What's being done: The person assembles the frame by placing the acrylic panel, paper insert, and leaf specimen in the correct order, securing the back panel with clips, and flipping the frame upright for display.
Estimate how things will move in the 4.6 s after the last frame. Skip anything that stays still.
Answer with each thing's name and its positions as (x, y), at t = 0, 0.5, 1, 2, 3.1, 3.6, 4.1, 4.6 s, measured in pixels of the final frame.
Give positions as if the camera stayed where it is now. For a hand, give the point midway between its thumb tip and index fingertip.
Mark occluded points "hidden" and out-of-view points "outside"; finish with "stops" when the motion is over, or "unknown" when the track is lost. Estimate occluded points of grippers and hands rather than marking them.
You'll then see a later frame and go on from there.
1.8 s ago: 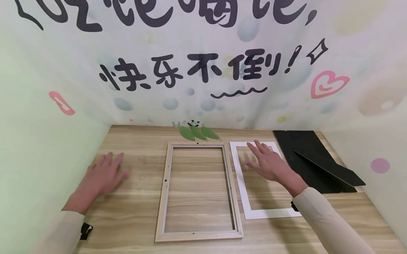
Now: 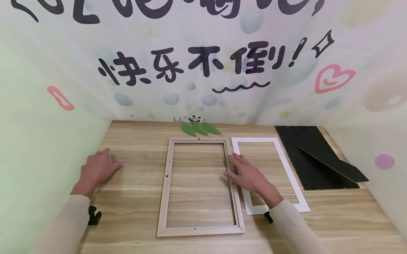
clear acrylic panel: (125, 171) (125, 171) (125, 171) (125, 170) (126, 167) (126, 163) (126, 156) (127, 148)
left hand: (116, 156) (115, 157) (115, 164) (107, 159) (98, 158) (94, 152) (92, 146) (89, 134)

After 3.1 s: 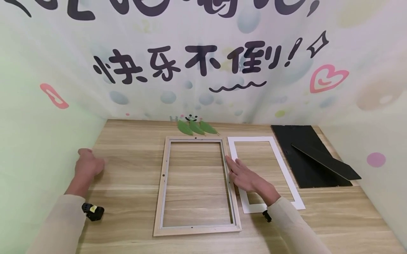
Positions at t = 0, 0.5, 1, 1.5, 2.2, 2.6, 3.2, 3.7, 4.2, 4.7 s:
clear acrylic panel: (122, 167) (122, 162) (122, 156) (123, 147) (132, 141) (150, 148) (170, 158) (181, 166) (191, 171) (196, 175)
left hand: (93, 158) (88, 152) (87, 146) (84, 133) (92, 128) (112, 137) (134, 148) (146, 160) (157, 166) (161, 167)

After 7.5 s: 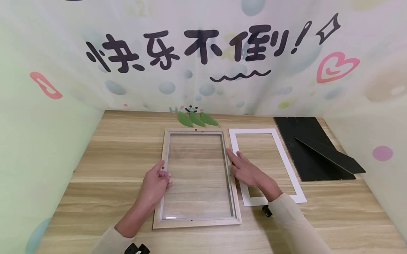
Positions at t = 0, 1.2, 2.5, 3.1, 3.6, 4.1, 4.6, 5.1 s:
left hand: (165, 169) (166, 170) (166, 171) (162, 172) (162, 174) stops

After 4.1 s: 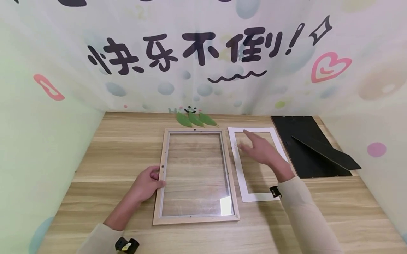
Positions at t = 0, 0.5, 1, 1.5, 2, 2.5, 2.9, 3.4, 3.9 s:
white paper mat insert: (261, 162) (261, 162) (261, 162) (261, 162) (259, 161) (258, 160) (259, 157) (262, 151) (268, 140)
right hand: (241, 137) (269, 136) (281, 141) (281, 149) (278, 151) (277, 151) (278, 143) (283, 133) (290, 122)

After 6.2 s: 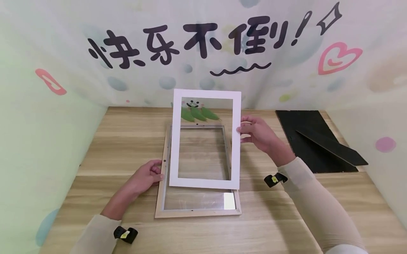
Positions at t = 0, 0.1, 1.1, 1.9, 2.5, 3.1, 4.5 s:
white paper mat insert: (206, 138) (205, 139) (198, 158) (198, 161) (197, 163) stops
right hand: (236, 126) (235, 127) (227, 142) (226, 145) (225, 147) (225, 149) (225, 151)

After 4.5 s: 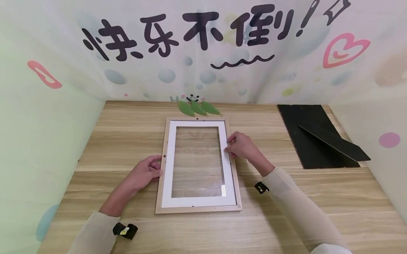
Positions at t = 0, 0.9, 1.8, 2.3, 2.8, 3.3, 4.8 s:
green leaf: (211, 109) (211, 109) (211, 109) (211, 109) (211, 109) (211, 109) (205, 121)
right hand: (225, 147) (225, 133) (223, 109) (222, 112) (219, 114) (220, 115) (219, 124)

